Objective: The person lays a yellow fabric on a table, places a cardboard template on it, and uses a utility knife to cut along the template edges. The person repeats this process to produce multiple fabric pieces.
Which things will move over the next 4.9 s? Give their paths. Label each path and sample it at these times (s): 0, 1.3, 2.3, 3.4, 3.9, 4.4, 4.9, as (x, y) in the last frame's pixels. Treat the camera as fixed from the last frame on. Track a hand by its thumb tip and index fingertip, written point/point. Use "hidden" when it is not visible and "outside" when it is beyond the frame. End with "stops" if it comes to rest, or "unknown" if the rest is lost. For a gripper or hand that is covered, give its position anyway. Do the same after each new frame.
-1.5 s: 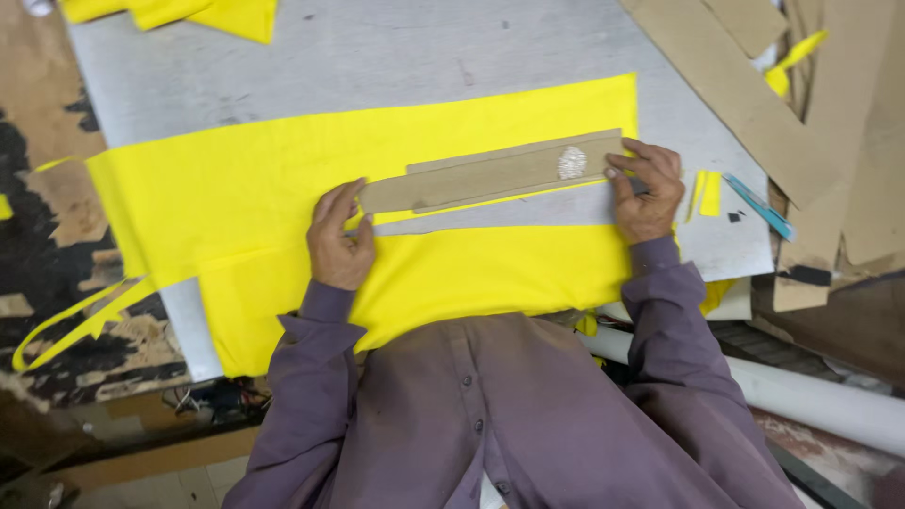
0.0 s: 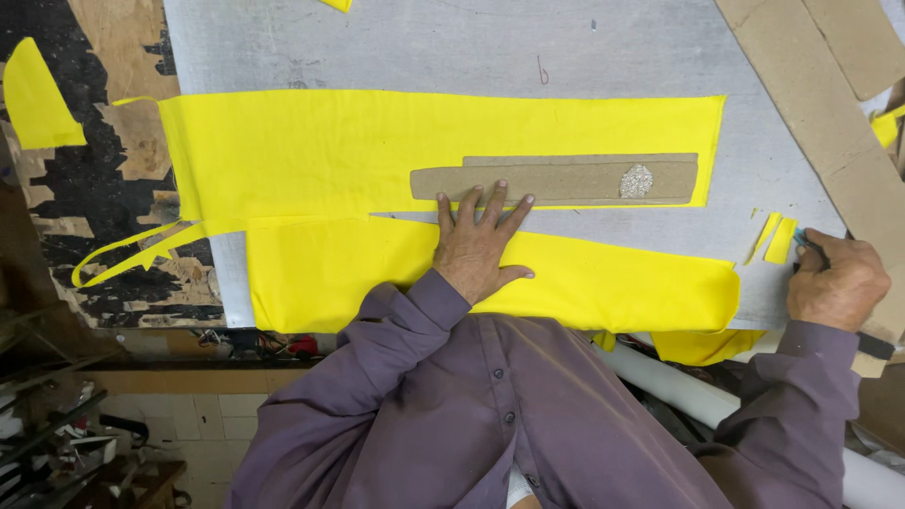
narrow rounded cardboard template: (553, 182) (517, 171) (526, 159) (510, 139) stops
wide cardboard template: (580, 164) (540, 177) (548, 168) stops
teal utility knife: (809, 243) (653, 176) (661, 137) (489, 69) (730, 71) (714, 132) (700, 198)
left hand: (530, 277)/(528, 199) (415, 188)/(445, 150) (415, 190)/(435, 153) (469, 197)/(447, 142) (511, 186)/(491, 116) (646, 143)/(674, 132) (662, 139)/(680, 130)
right hand: (814, 260)/(815, 233) (626, 185)/(638, 142) (632, 149)/(657, 112) (448, 104)/(435, 83) (707, 87)/(689, 76) (697, 150)/(714, 125) (690, 196)/(698, 173)

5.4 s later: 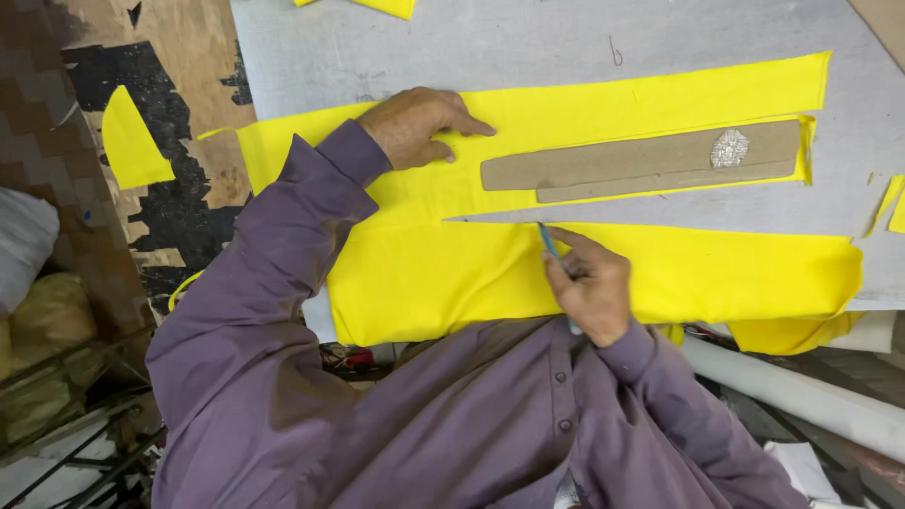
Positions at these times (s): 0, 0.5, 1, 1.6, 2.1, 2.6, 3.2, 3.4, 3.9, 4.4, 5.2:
narrow rounded cardboard template: (639, 157) (639, 157) (639, 157) (611, 162) (624, 155) (564, 58) outside stops
wide cardboard template: (665, 178) (665, 178) (665, 178) (665, 178) (639, 168) (595, 9) outside stops
teal utility knife: (554, 257) (447, 202) (448, 226) (552, 249) (837, 144) (874, 110) outside (710, 195) (845, 15) (813, 16) (763, 18)
large yellow fabric sheet: (445, 205) (445, 205) (445, 205) (445, 205) (445, 205) (445, 205) (445, 205) (445, 205) (454, 201) (566, 170) (554, 165)
yellow fabric strip: hidden hidden hidden hidden hidden (622, 151) (775, 123) (614, 160) (448, 168) (545, 163) (558, 80)
left hand: (452, 155)/(492, 124) (419, 185)/(481, 172) (412, 186)/(475, 178) (475, 219)/(519, 170) (607, 200)/(625, 138) (561, 73)/outside (566, 203)/(552, 114) (612, 208)/(588, 148) (358, 178)/(349, 170) (461, 192)/(459, 169) (418, 95)/(412, 86)
right hand: (550, 255)/(554, 230) (440, 193)/(444, 164) (441, 222)/(446, 196) (567, 263)/(549, 234) (792, 156)/(841, 125) (809, 123)/(847, 103) outside (682, 201)/(686, 136) (805, 39)/(829, 30) (835, 72)/(888, 8) (706, 50)/(719, 38)

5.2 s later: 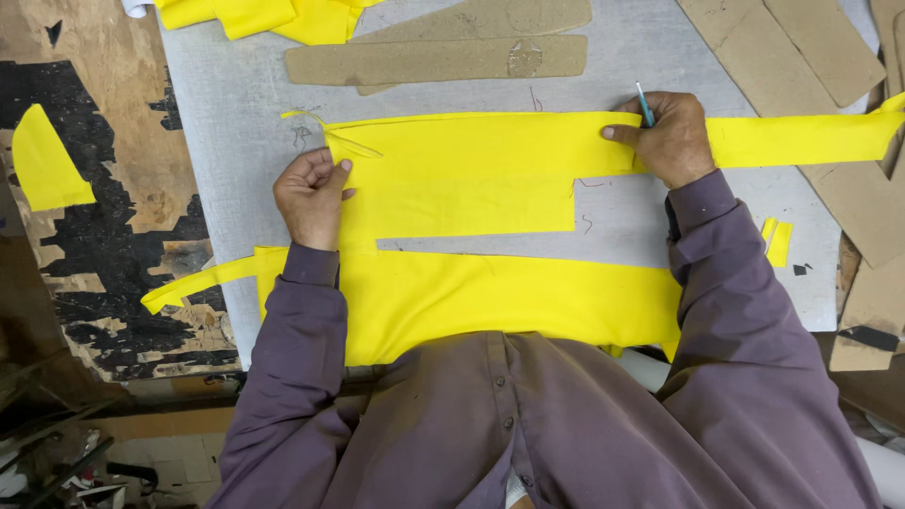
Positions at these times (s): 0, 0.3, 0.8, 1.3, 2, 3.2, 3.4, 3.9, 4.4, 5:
teal utility knife: (646, 109) (670, 111) (669, 110) (654, 116) (655, 115) (377, 102) (378, 99) (434, 98) (513, 98) (678, 113)
yellow fabric strip: (481, 146) (484, 141) (488, 137) (483, 144) (469, 146) (463, 129) stops
left hand: (345, 158)/(340, 149) (339, 152)/(331, 138) (334, 138)/(313, 140) (325, 142)/(294, 143) (324, 142)/(289, 145) (337, 138)/(318, 111) (338, 138)/(319, 108) (359, 144)/(327, 99) (447, 151)/(420, 98) (471, 155)/(452, 97)
right hand: (604, 131)/(614, 121) (622, 128)/(640, 107) (616, 128)/(631, 120) (603, 132)/(623, 127) (599, 132)/(627, 127) (345, 105)/(330, 93) (347, 107)/(333, 93) (422, 108)/(400, 92) (496, 106)/(477, 90) (657, 116)/(651, 104)

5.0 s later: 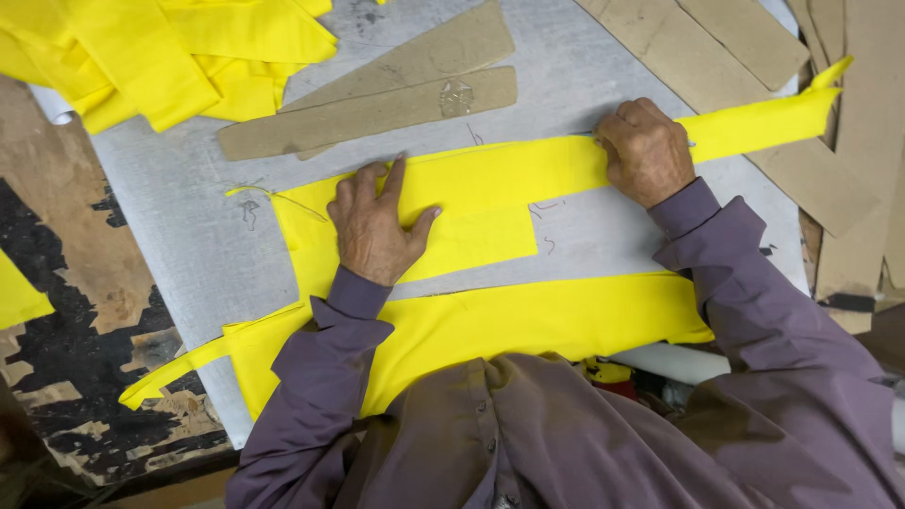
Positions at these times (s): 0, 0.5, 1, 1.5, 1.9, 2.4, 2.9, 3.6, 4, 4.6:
teal utility knife: (636, 139) (577, 175) (586, 255) (364, 254) (313, 244) (458, 211) (638, 182) (626, 165) (675, 125) (694, 97)
large yellow fabric sheet: (452, 262) (452, 262) (452, 262) (452, 262) (452, 262) (452, 262) (452, 262) (457, 310) (456, 312) (462, 321)
yellow fabric strip: (438, 181) (438, 181) (438, 181) (438, 181) (438, 181) (438, 181) (438, 181) (462, 190) (522, 164) (673, 81)
shorter yellow fabric strip: hidden hidden hidden hidden hidden hidden (432, 254) (432, 254) (463, 253) (465, 250)
left hand: (435, 214)/(404, 160) (547, 201)/(564, 157) (520, 216)/(537, 179) (276, 292)/(265, 247) (285, 274)/(271, 239) (300, 266)/(289, 232) (312, 268)/(300, 231) (328, 231)/(302, 213) (401, 256)/(372, 239) (395, 255)/(376, 257)
right hand: (616, 143)/(608, 133) (572, 175)/(576, 149) (580, 256)/(576, 227) (360, 262)/(333, 255) (293, 256)/(271, 248) (449, 220)/(427, 211) (630, 183)/(614, 174) (572, 173)/(585, 168) (629, 125)/(635, 120) (754, 18)/(724, 11)

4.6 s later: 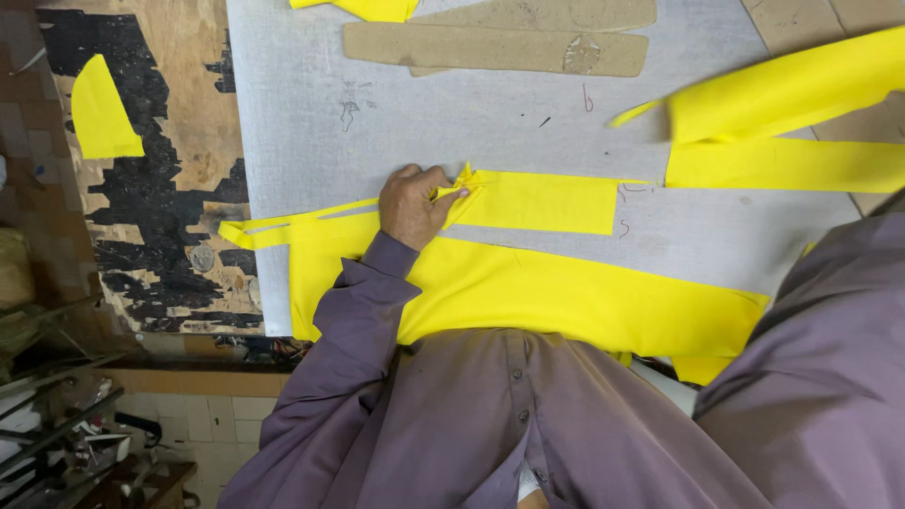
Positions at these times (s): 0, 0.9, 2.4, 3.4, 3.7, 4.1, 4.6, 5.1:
teal utility knife: (820, 106) (884, 54) hidden (852, 47) (901, 53) (749, 75) outside (671, 179)
yellow fabric strip: (799, 88) (663, 120) (679, 90) (674, 86) (711, 80) (611, 109) (830, 64) (523, 169)
shorter yellow fabric strip: (534, 202) (538, 212) (514, 181) (537, 193) stops
thin yellow fabric sliver: hidden hidden (489, 117) (501, 112) (518, 101) (518, 101) (526, 88) (524, 90)
left hand: (465, 190)/(446, 186) (490, 158)/(484, 167) (491, 162)/(490, 165) (483, 109)/(484, 104) (470, 107)/(473, 91) (489, 115)/(485, 74) (514, 103)/(513, 98) (541, 118)/(534, 102)
right hand: outside/(883, 24) (811, 58)/(820, 48) (539, 188)/(532, 165) (811, 43)/(835, 34) (861, 33)/(880, 31) (679, 93)/(734, 76) outside (616, 162)/(625, 164)

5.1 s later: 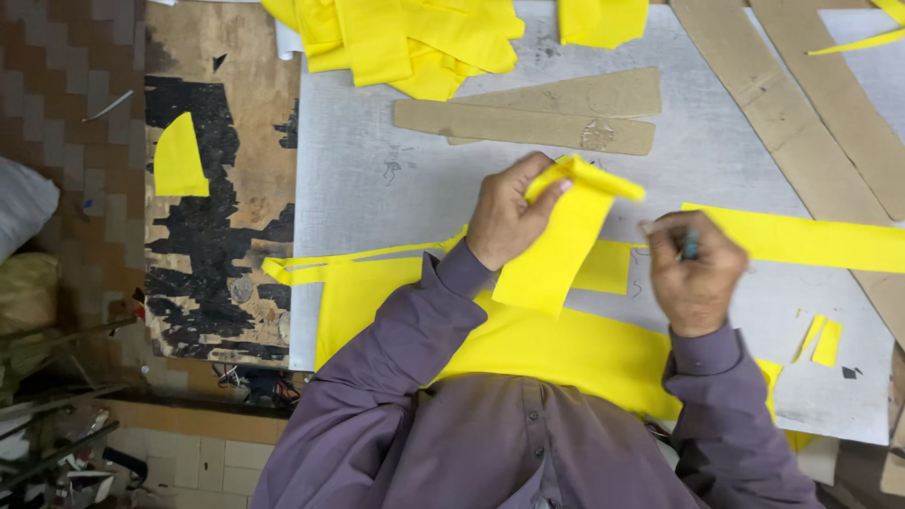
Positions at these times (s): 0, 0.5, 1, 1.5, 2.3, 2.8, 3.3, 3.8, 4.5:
narrow rounded cardboard template: (522, 126) (522, 126) (522, 126) (522, 126) (526, 124) (540, 164) (559, 215) (560, 224) (559, 226)
teal utility knife: (690, 245) (632, 256) (649, 266) (768, 251) (649, 129) (679, 177) (680, 254) (689, 259) (691, 250)
yellow fabric strip: (566, 226) (514, 136) (449, 21) (449, 21) (449, 21) hidden hidden hidden hidden
shorter yellow fabric strip: (594, 266) (543, 243) (563, 263) (584, 220) (580, 225) (577, 215) stops
left hand: (572, 186)/(566, 173) (425, 71)/(395, 61) (486, 269)/(489, 249) (453, 199)/(444, 200) (462, 215)/(451, 203) (446, 203)/(416, 181) (462, 220)/(470, 186) (465, 233)/(473, 205) (460, 232)/(461, 189)
right hand: (639, 227)/(648, 229) (610, 254)/(623, 242) (630, 266)/(640, 257) (712, 230)/(743, 222) (619, 152)/(640, 103) (660, 179)/(667, 179) (663, 253)/(674, 236) (656, 260)/(689, 224) (663, 253)/(681, 232)

